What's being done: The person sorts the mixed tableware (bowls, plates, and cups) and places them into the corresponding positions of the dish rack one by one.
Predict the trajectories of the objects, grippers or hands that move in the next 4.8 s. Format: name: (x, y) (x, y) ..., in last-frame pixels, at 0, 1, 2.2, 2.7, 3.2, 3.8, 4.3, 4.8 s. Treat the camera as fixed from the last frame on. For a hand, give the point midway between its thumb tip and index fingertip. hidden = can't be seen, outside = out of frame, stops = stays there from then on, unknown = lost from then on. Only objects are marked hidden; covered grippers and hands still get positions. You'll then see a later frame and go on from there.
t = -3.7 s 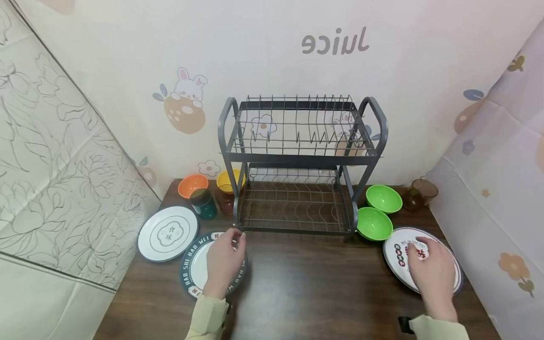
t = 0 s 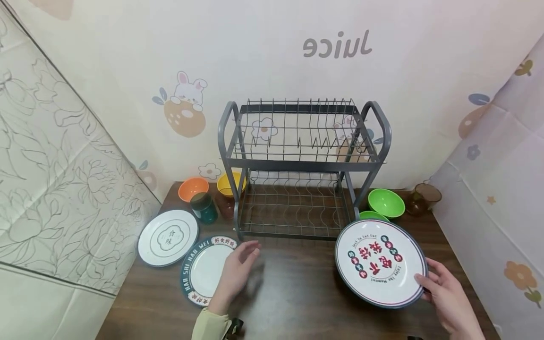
white plate with red Chinese characters: (381, 263) (360, 256) (323, 259) (310, 264) (302, 260) (291, 259) (274, 243) (242, 212)
left hand: (267, 247) (234, 239) (270, 246) (283, 252) (279, 244) (270, 236) (254, 225) (217, 201)
right hand: (431, 266) (408, 256) (367, 255) (352, 258) (343, 259) (326, 263) (342, 256) (375, 255)

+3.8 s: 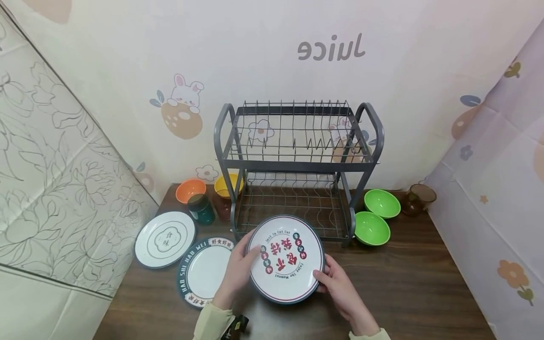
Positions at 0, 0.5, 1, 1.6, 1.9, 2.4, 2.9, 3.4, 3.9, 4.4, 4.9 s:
white plate with red Chinese characters: (286, 259) (269, 243) (237, 213) (204, 168) (198, 149) (197, 115) (205, 101) (220, 99) (237, 101) (240, 101) (236, 103)
left hand: (266, 236) (250, 225) (213, 202) (175, 174) (171, 159) (176, 132) (191, 117) (211, 106) (230, 104) (235, 105) (233, 112)
right hand: (322, 263) (337, 256) (370, 254) (362, 256) (335, 265) (328, 267) (341, 263) (390, 260) (432, 263) (424, 260) (404, 258)

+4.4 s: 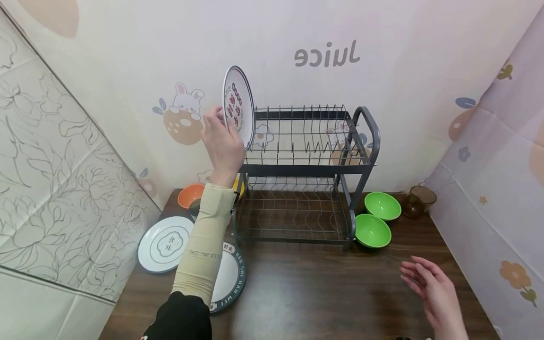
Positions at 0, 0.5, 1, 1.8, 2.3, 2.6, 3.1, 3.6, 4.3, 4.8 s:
left hand: (233, 111) (232, 117) (235, 120) (209, 154) (197, 203) (192, 222) (190, 254) (191, 264) (195, 272) (203, 267)
right hand: (424, 261) (403, 259) (362, 264) (374, 258) (392, 258) (404, 259) (403, 261) (393, 263) (376, 266) (383, 264)

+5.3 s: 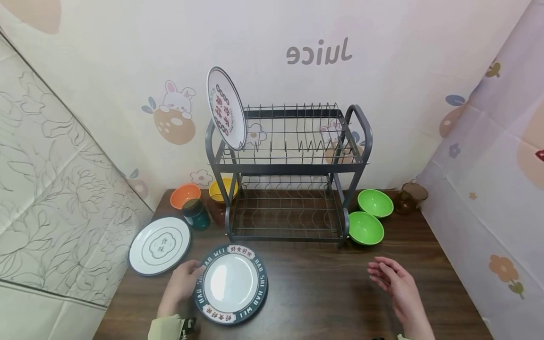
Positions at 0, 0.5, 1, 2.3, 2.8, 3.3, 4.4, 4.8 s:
plate with teal lettered rim: (230, 283) (250, 276) (275, 278) (296, 278) (321, 260) (334, 237) (329, 164) (306, 117)
left hand: (209, 267) (231, 258) (254, 257) (264, 255) (238, 254) (229, 253) (270, 263) (276, 266)
right hand: (388, 260) (376, 259) (342, 261) (337, 270) (362, 259) (378, 239) (390, 141) (352, 90)

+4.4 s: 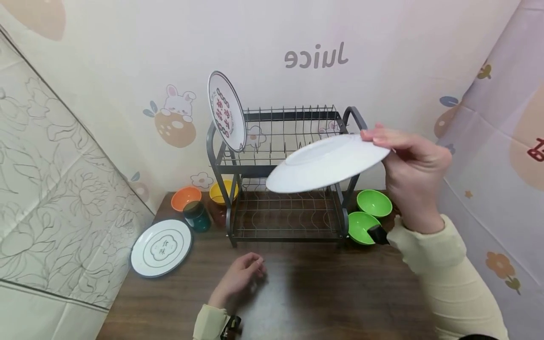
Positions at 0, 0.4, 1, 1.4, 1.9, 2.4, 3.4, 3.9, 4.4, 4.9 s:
plate with teal lettered rim: (328, 162) (304, 117) (260, 101) (254, 105) (247, 108) (247, 107) (240, 110) stops
left hand: (271, 263) (276, 266) (254, 260) (241, 258) (246, 260) (279, 266) (287, 272) (242, 259) (214, 260) (186, 265)
right hand: (385, 140) (349, 92) (273, 87) (256, 109) (253, 120) (247, 127) (243, 137) (259, 158) (322, 200) (358, 223)

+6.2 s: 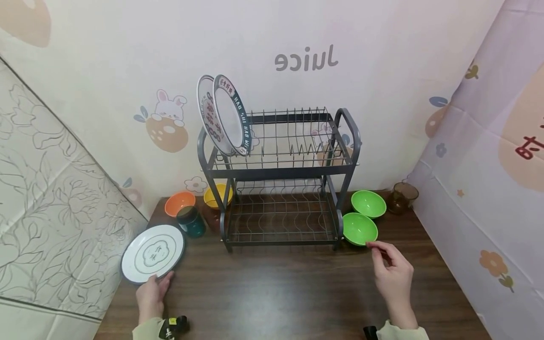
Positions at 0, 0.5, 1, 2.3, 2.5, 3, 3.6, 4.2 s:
white plate with black flower outline: (153, 254) (144, 252) (147, 238) (240, 255) (254, 258) (290, 277) stops
left hand: (158, 279) (151, 278) (140, 268) (215, 252) (230, 254) (266, 264) (270, 271) (267, 266)
right hand: (382, 247) (380, 251) (380, 252) (332, 262) (330, 262) (331, 259) (331, 263) (330, 267)

